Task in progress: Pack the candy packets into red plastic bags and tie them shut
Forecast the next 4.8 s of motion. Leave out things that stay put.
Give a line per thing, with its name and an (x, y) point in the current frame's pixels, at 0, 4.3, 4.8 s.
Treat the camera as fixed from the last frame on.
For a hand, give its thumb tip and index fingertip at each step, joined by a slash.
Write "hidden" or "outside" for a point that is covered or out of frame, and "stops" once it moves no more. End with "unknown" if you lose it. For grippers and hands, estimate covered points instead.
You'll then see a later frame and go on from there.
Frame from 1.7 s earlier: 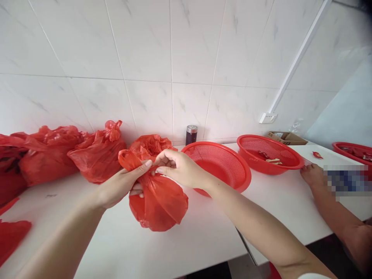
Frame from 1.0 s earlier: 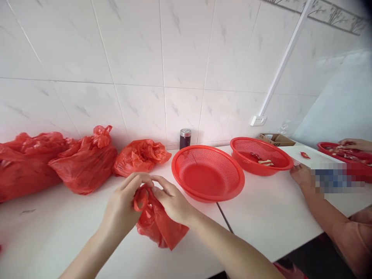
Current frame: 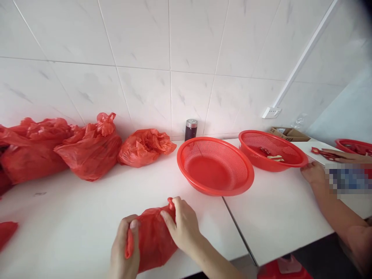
left hand: (136, 219)/(140, 222) (118, 171)/(120, 163) (158, 143)/(156, 141)
right hand: (167, 211)/(169, 209) (200, 208)/(200, 212) unknown

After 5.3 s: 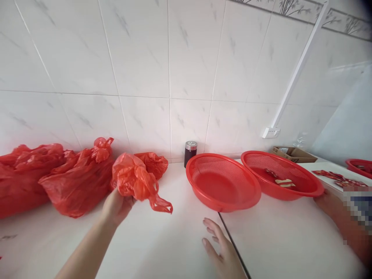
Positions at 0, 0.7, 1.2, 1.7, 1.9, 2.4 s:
red plastic bag: (152, 184) (182, 241) (184, 248) (165, 199) (180, 274) outside
right hand: (206, 237)/(204, 221) (218, 216)/(215, 230) (215, 240)/(216, 241) (268, 276)/(248, 264) (252, 269)/(231, 245) outside

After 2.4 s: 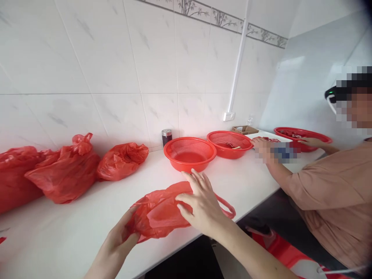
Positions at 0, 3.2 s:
red plastic bag: (166, 211) (158, 198)
right hand: (184, 202)/(179, 201) (180, 198)/(174, 181)

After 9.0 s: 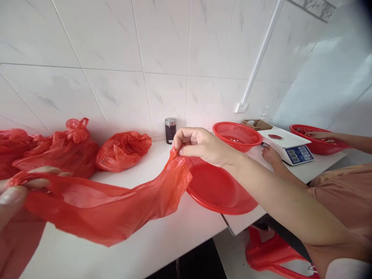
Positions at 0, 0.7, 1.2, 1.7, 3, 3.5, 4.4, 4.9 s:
red plastic bag: (113, 209) (126, 222) (125, 220) (123, 234) (136, 216) (130, 212) hidden hidden
right hand: (183, 153)/(179, 150) (138, 174)/(133, 171) (130, 176)/(121, 176) (135, 206)/(130, 209) (163, 190)/(159, 190) (162, 186)/(159, 186) (161, 187)/(161, 184) (136, 204)/(138, 189)

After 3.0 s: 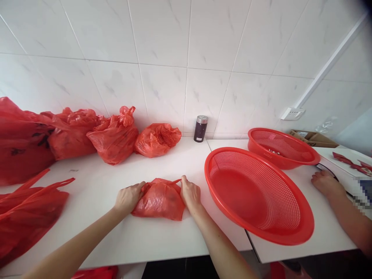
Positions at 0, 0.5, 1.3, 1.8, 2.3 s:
left hand: (146, 190)/(143, 189) (131, 178)/(132, 178) unknown
right hand: (185, 184)/(182, 183) (186, 180)/(183, 179) (185, 181)/(185, 178) (165, 191)/(167, 177) (167, 209)/(165, 212)

